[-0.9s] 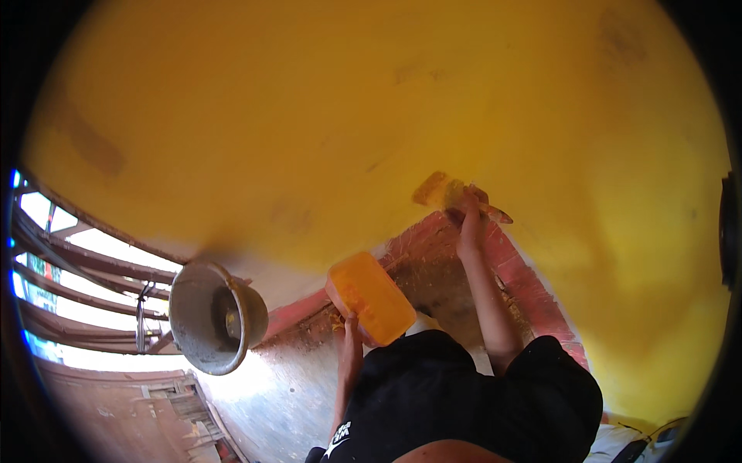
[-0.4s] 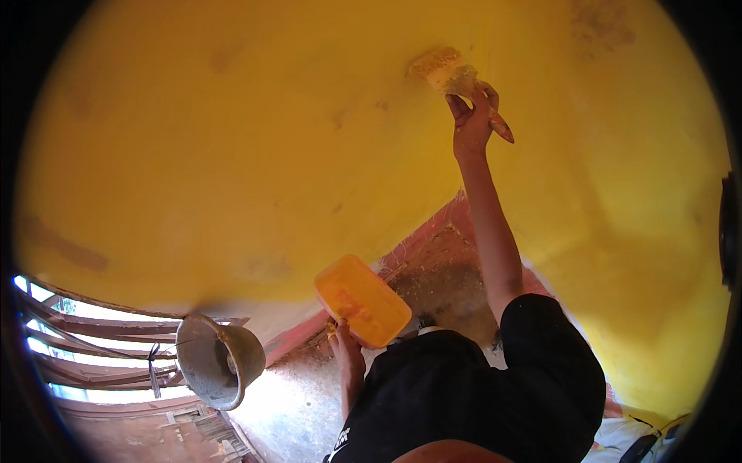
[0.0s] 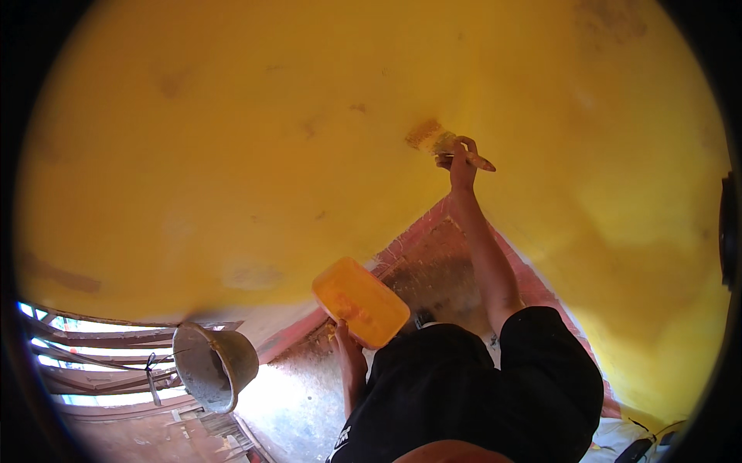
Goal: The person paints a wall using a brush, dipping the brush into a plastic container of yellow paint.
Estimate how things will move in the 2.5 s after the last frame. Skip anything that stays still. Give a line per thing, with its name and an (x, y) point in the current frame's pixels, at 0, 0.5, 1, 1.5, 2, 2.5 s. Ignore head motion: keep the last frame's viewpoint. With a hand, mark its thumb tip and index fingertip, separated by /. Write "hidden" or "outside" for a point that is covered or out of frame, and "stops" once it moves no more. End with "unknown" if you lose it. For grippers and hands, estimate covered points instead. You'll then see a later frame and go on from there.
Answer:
paintbrush with wooden handle: (446, 145) (498, 9) (441, 149) (453, 36) (433, 153) (417, 57)
left hand: (336, 320)/(346, 311) (338, 310)/(350, 296) (326, 312)/(339, 291) (329, 318)/(319, 295) (330, 315)/(335, 295) (345, 319)/(353, 300)
right hand: (456, 137)/(454, 136) outside (449, 144)/(440, 146) (459, 26)/(442, 25) (440, 147)/(433, 147) (424, 45)/(411, 47)

